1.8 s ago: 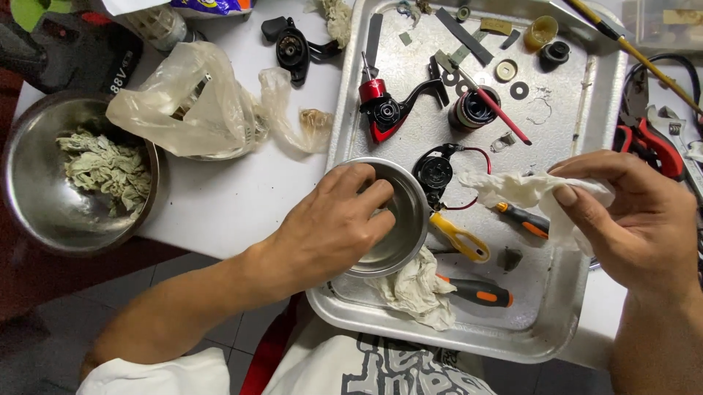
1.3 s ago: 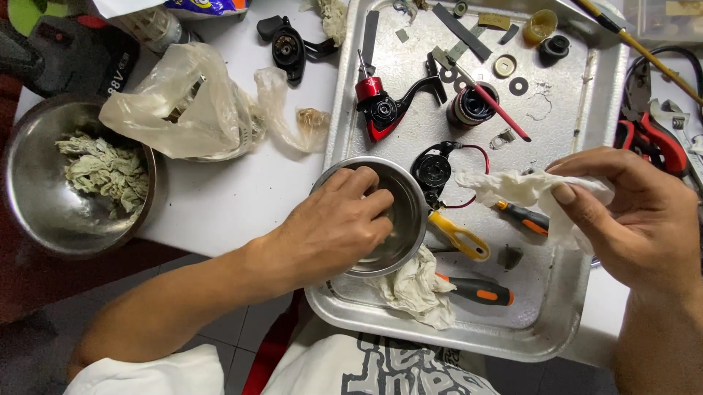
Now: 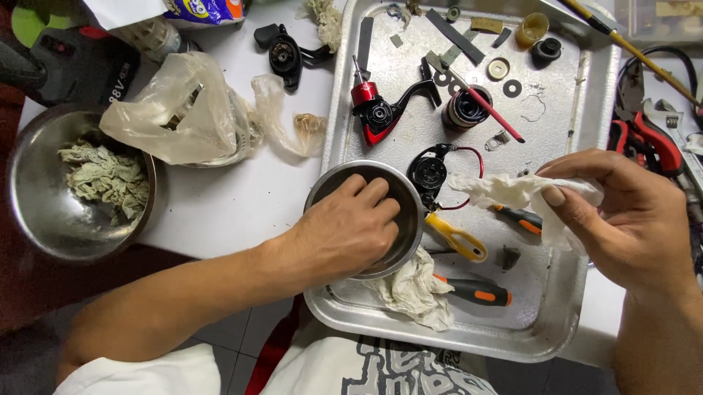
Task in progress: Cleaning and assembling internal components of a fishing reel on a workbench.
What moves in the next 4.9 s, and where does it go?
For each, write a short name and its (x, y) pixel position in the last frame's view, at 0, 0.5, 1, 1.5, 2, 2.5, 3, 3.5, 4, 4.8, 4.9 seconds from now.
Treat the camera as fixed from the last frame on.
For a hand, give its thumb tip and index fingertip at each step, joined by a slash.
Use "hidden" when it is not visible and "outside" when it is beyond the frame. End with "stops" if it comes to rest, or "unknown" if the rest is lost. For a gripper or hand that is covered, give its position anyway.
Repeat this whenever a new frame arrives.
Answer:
white tissue: (534, 196) (524, 207) (491, 236) (489, 236) stops
left hand: (388, 226)/(370, 234) (381, 244)/(381, 231) (382, 246)/(383, 233) (379, 233)/(370, 229) (383, 228)/(371, 231) (381, 233)/(375, 228) (381, 236)/(370, 236) (362, 217)/(367, 227) (381, 210)/(375, 218) (387, 211)/(382, 218) (388, 213)/(382, 221)
right hand: (548, 190)/(545, 178) (538, 198)/(536, 190) (506, 235)/(504, 223) stops

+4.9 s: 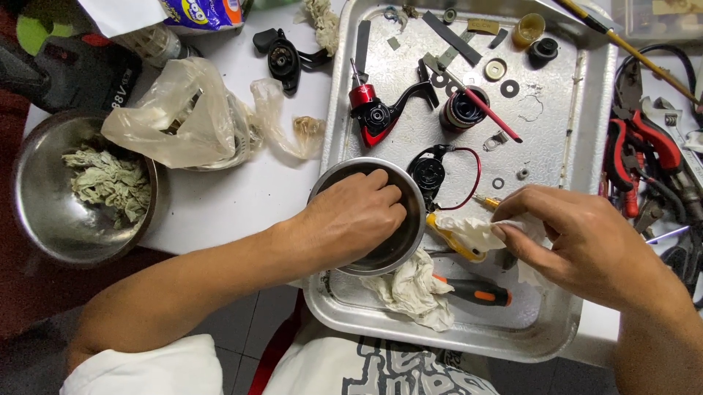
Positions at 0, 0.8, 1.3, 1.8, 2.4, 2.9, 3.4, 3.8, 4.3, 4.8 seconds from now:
white tissue: (484, 234) (482, 236) (482, 232) (520, 197) stops
small metal line roller: hidden (396, 229) (416, 227) (418, 224) (417, 226) (415, 228) (414, 229) (410, 227) (405, 229) (403, 230)
left hand: (388, 214)/(381, 221) (394, 236)/(396, 220) (413, 235)/(415, 220) (418, 234)/(415, 217) (415, 234)/(412, 221) (413, 236)/(410, 223) (411, 238)/(407, 223) (408, 234)/(405, 221) (402, 236)/(398, 223) (401, 238)/(398, 226)
right hand: (502, 234)/(500, 224) (499, 231)/(500, 223) (447, 238)/(446, 224) (425, 230)/(419, 233) (426, 228)/(419, 235) (422, 229)/(421, 241) (426, 229)/(415, 238) (415, 225)/(418, 236) (410, 228)/(412, 236) (410, 229)/(412, 235)

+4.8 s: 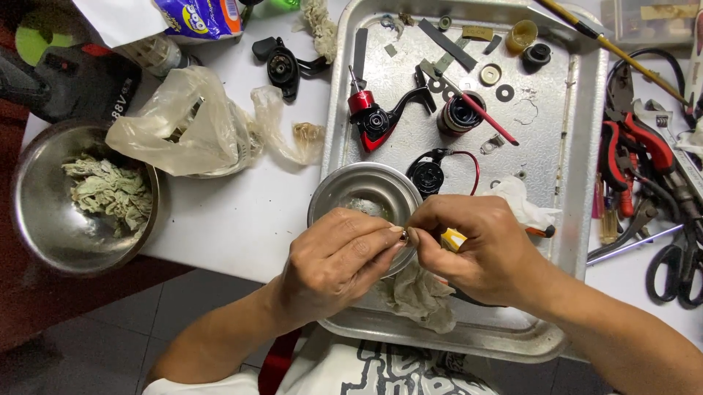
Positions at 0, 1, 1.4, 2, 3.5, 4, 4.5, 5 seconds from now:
white tissue: (518, 203) (518, 203) (518, 203) (518, 203) (479, 275) (487, 276) (487, 278) (481, 290)
small metal line roller: (404, 235) (402, 232) (402, 234) (403, 243) (472, 255) (477, 256) (480, 248) (469, 256)
left hand: (402, 242)/(399, 230) (400, 238)/(396, 226) (398, 240)/(396, 231) (399, 253)/(400, 240) (463, 261)/(465, 246) (470, 267)/(473, 249) (472, 256)/(476, 241) (453, 262)/(465, 250)
right hand: (411, 234)/(413, 240) (413, 235)/(409, 232) (411, 238)/(411, 231) (413, 243)/(411, 246) (483, 264)/(481, 238) (488, 261)/(487, 251) (491, 258)/(497, 248) (478, 266)/(497, 269)

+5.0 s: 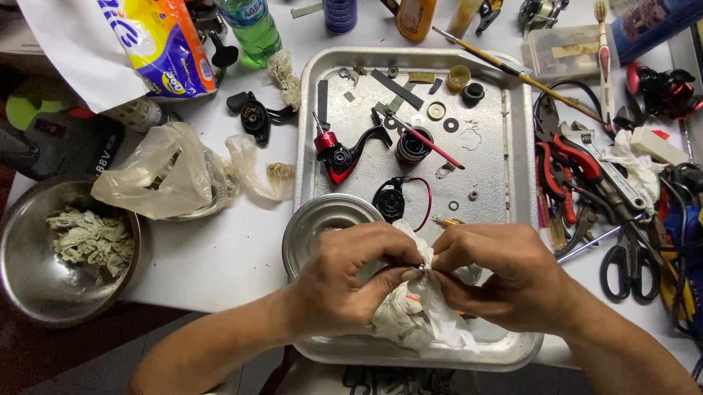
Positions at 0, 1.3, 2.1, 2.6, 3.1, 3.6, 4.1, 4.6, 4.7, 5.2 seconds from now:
white tissue: (434, 296) (432, 299) (435, 291) (446, 283) (436, 290) (433, 285) (427, 286) (427, 293) (425, 295) (419, 302)
small metal line roller: (422, 267) (420, 268) (414, 251) (414, 253) (418, 262) (414, 260) (412, 264) (410, 270) (410, 271) (403, 264)
left hand: (408, 274)/(417, 261) (401, 272)/(418, 263) (406, 257)/(410, 248) (411, 259)/(412, 252) (411, 269)/(407, 261) (415, 277)/(412, 259) (405, 269)/(409, 258) (410, 275)/(407, 263) (408, 277)/(406, 266) (405, 274)/(399, 266)
right hand: (429, 275)/(446, 276) (429, 276)/(442, 278) (433, 263)/(453, 261) (447, 257)/(437, 237) (430, 270)/(432, 261) (427, 266)/(429, 250) (422, 272)/(420, 265) (426, 281)/(430, 270) (427, 281)/(434, 272) (417, 281)/(429, 270)

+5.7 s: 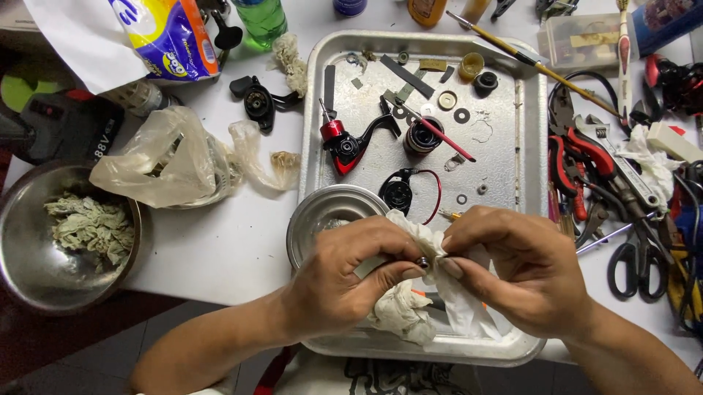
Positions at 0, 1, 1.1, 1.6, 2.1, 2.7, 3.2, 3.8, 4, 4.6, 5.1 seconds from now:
white tissue: (448, 281) (432, 292) (433, 294) (430, 297) (430, 291) (439, 295) (439, 296) (436, 295) (434, 293) (455, 256) (460, 282)
right hand: (451, 266)/(450, 249) (425, 274)/(430, 258) (427, 275)/(428, 257) (431, 273)/(431, 261) (426, 268)/(426, 262) (436, 271)/(447, 264) (432, 270)/(445, 266) (433, 272)/(448, 266) (432, 269)/(450, 266) (471, 251)/(459, 240) (438, 274)/(440, 269)

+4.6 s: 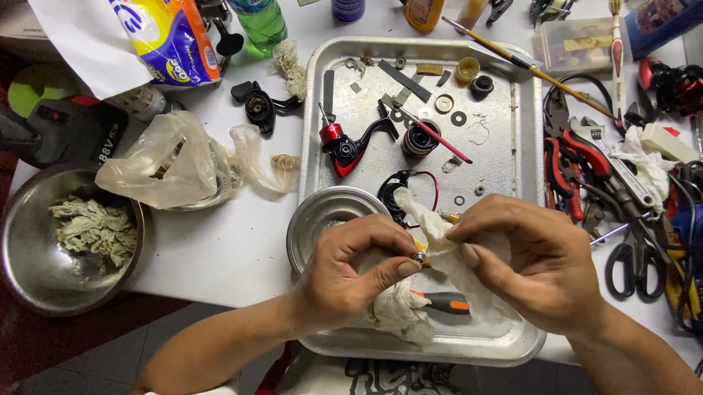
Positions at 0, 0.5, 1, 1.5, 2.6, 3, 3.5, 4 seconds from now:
white tissue: (450, 255) (456, 280) (464, 277) (442, 287) (446, 292) (449, 293) (441, 294) (447, 304)
small metal line roller: (420, 257) (425, 267) (425, 275) (422, 260) stops
left hand: (416, 268)/(414, 256) (420, 274)/(419, 264) (420, 282)/(416, 277) (418, 271)/(417, 259) (415, 275)/(417, 268) (422, 277)/(420, 271) (412, 267)/(411, 259) (417, 273)/(415, 265)
right hand: (466, 250)/(455, 239) (434, 273)/(436, 268) (432, 282)/(436, 280) (431, 270)/(429, 261) (434, 273)/(433, 262) (433, 272)/(436, 260) (432, 270)/(433, 262) (433, 265)/(432, 256)

